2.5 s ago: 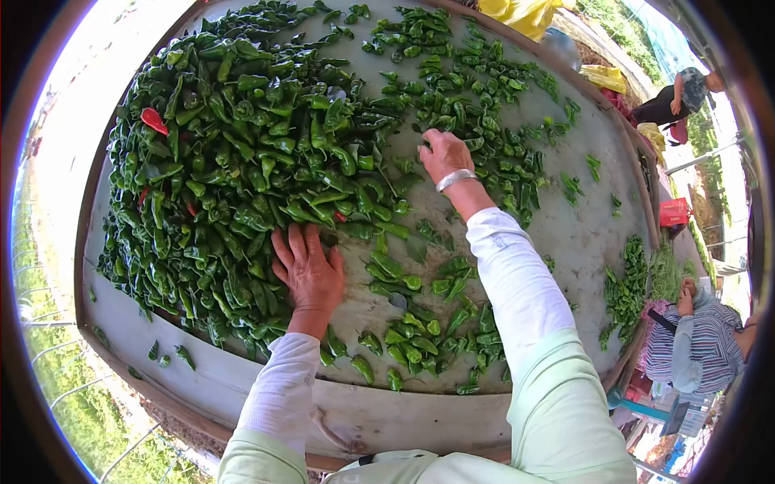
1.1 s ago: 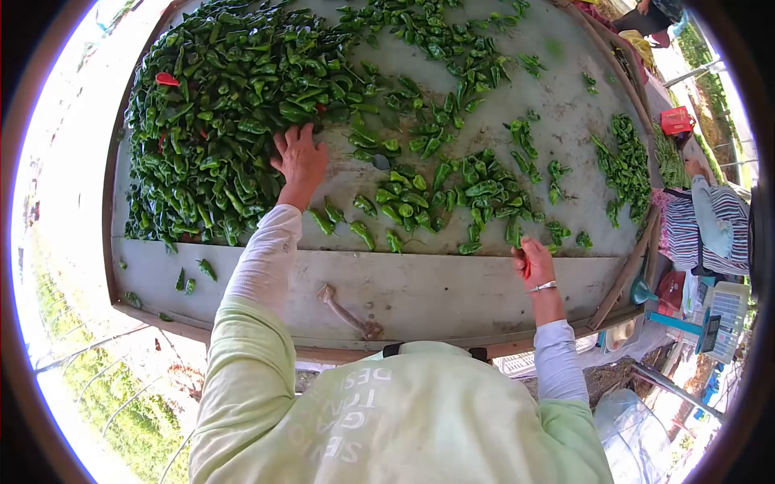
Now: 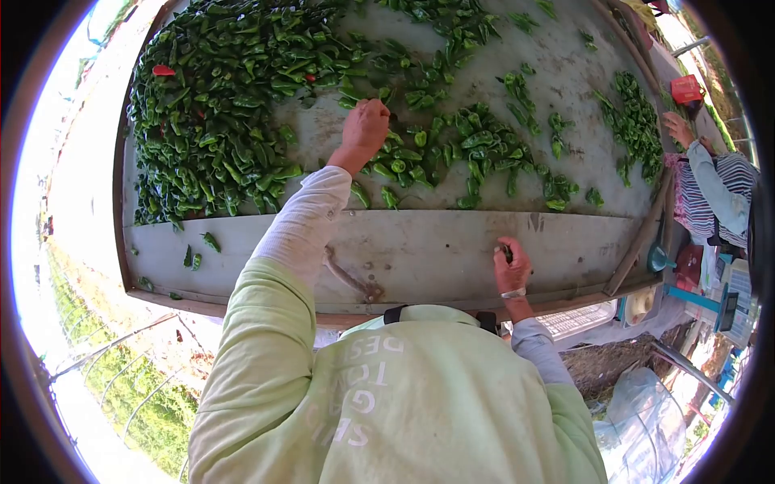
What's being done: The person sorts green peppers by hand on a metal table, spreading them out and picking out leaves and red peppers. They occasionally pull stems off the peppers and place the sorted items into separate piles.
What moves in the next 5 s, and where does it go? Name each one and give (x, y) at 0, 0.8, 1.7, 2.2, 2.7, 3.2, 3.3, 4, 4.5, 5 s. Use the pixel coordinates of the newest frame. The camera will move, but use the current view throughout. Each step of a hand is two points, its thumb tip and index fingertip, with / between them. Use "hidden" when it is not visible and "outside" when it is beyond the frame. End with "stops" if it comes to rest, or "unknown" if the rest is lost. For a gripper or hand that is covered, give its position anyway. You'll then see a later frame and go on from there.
grey-green leaf: (391, 117) (218, 322) hidden hidden hidden hidden hidden hidden hidden hidden
small green leaf: hidden hidden hidden hidden hidden hidden (383, 78) (217, 223) hidden hidden
left hand: (384, 121)/(384, 114) (203, 318)/(204, 310) (280, 237)/(259, 221) (279, 207)/(254, 197) stops
right hand: (499, 252)/(501, 243) (492, 233)/(488, 224) (540, 167)/(548, 142) (398, 153)/(404, 130) (397, 125)/(399, 120) (383, 96)/(387, 95) (381, 80)/(385, 78) (225, 224)/(225, 220) (287, 211)/(283, 207) (417, 75)/(419, 72)

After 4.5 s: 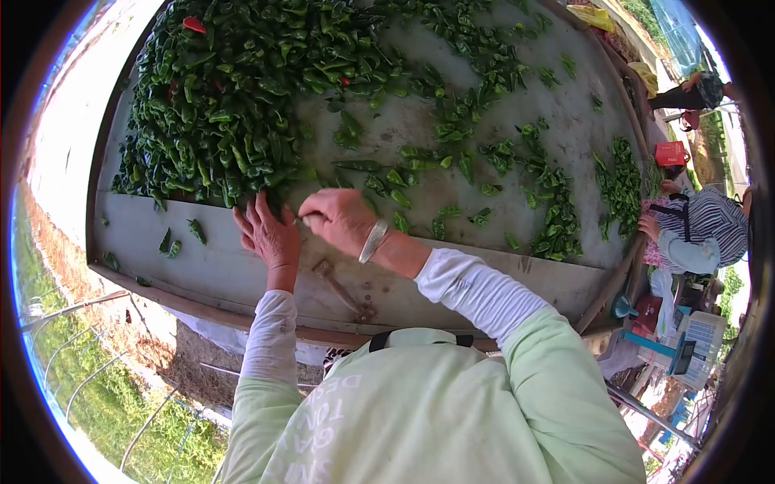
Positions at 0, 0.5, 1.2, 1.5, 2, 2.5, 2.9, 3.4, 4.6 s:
left hand: (285, 209)/(259, 193) (284, 211)/(260, 194) (285, 209)/(262, 192) (284, 215)/(260, 198) (282, 213)/(259, 195) (285, 214)/(261, 197) (276, 222)/(249, 202) (389, 236)/(392, 211) (308, 162)/(305, 158)
right hand: (308, 219)/(304, 212) (448, 107)/(449, 104) (297, 272)/(291, 267) (507, 201)/(506, 190) (507, 203)/(506, 202) (362, 265)/(346, 251) (472, 257)/(470, 251) (483, 262)/(484, 257) (483, 261)/(483, 257)

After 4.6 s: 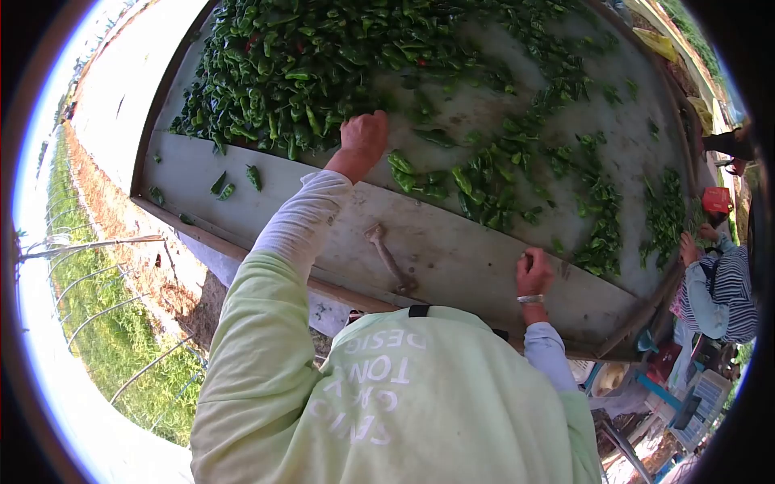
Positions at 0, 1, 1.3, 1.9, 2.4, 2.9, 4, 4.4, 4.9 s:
left hand: (377, 130)/(375, 126) (438, 133)/(442, 132) (383, 124)/(385, 122) (203, 217)/(184, 203) (207, 227)/(202, 216) (184, 250)/(174, 242) (425, 188)/(427, 172) (425, 170)/(426, 169) (482, 196)/(488, 192)

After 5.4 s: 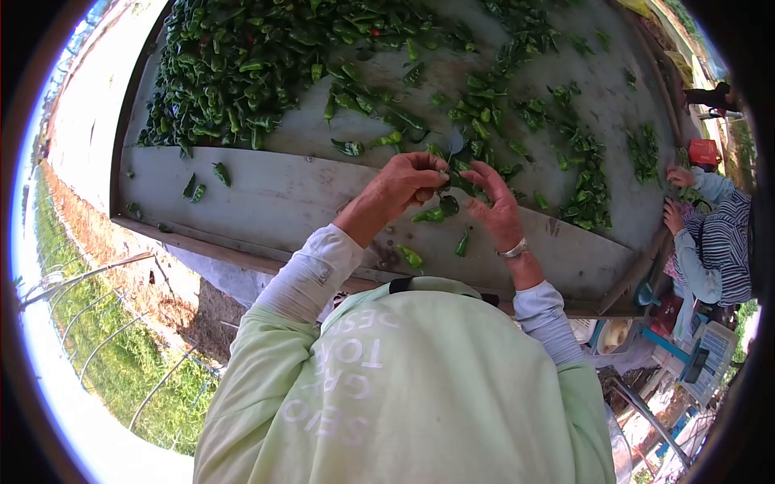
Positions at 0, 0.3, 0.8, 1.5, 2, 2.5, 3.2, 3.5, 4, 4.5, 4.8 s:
green pepper with stem: (448, 203) (447, 224) (501, 254) (463, 246) (528, 220) hidden hidden hidden hidden hidden hidden
leafy pepper sprig: (454, 145) (442, 183) (316, 159) (426, 227) hidden hidden hidden hidden hidden hidden hidden
dark green leaf: hidden hidden hidden (478, 212) (478, 212) (478, 212) (467, 211) (419, 223) hidden hidden hidden
left hand: (444, 177)/(443, 173) (431, 216)/(430, 210) (338, 187)/(347, 176) (445, 241)/(446, 237) (432, 209)/(432, 208) (459, 207)/(471, 201) (220, 254)/(202, 241) (413, 227)/(418, 214) (207, 286)/(185, 272) (387, 198)/(395, 187) (369, 204)/(379, 195)
right hand: (467, 197)/(478, 167) (437, 240)/(438, 210) (493, 250)/(483, 247) (457, 257)/(460, 249) (526, 222)/(512, 218) (496, 248)/(492, 232) (474, 215)/(479, 211) (426, 225)/(428, 222) (416, 139)/(416, 134) (403, 186)/(403, 183) (386, 206)/(372, 196)

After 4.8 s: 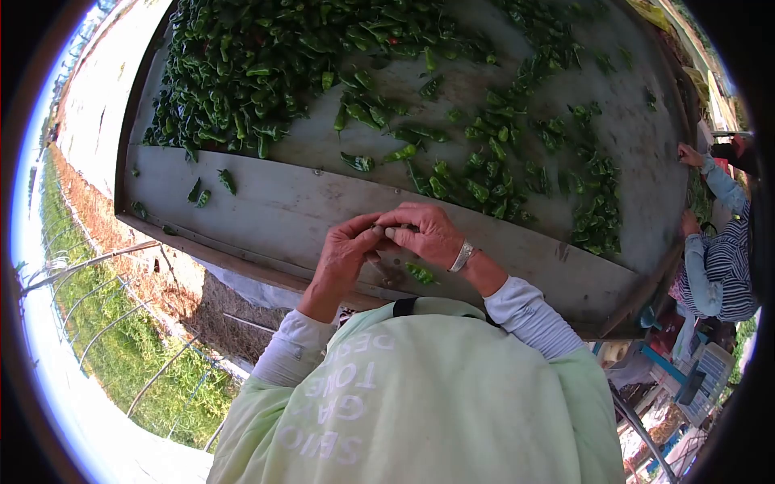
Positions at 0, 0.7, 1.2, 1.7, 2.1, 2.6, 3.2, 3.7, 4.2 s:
large green leaf: hidden hidden hidden hidden hidden hidden (501, 107) (434, 10) (457, 26)
left hand: (378, 229)/(388, 218) (212, 260)/(210, 250) (437, 143)/(422, 102) (388, 43)/(399, 33) (434, 105)/(433, 97) (446, 27)/(437, 21) (476, 121)/(477, 119) (429, 26)/(423, 21) (447, 41)/(442, 40)
right hand: (394, 233)/(381, 222) (562, 197)/(574, 179) (526, 209)/(525, 195) stops

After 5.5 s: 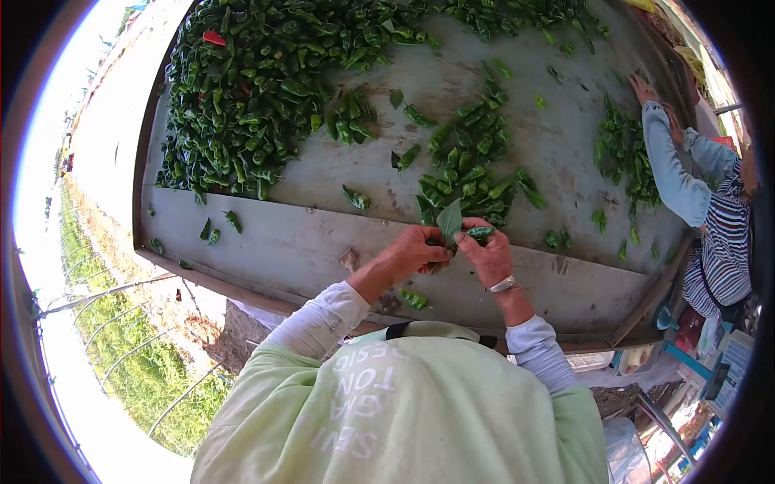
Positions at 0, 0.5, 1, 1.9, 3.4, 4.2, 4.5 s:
large green leaf: (449, 220) (263, 283) hidden hidden hidden hidden hidden
handful of green peppers: hidden hidden hidden hidden (523, 196) (491, 264) (509, 267)
left hand: (451, 252)/(448, 252) (273, 305)/(273, 300) (245, 348)/(243, 345) (257, 288)/(259, 285) (377, 213)/(391, 210) (392, 187)/(389, 178) (373, 158)/(350, 125)
right hand: (457, 237)/(458, 225) (510, 174)/(495, 169) (407, 166)/(406, 161) (406, 232)/(408, 202) (526, 196)/(515, 192) (494, 245)/(491, 246) (511, 250)/(509, 247)

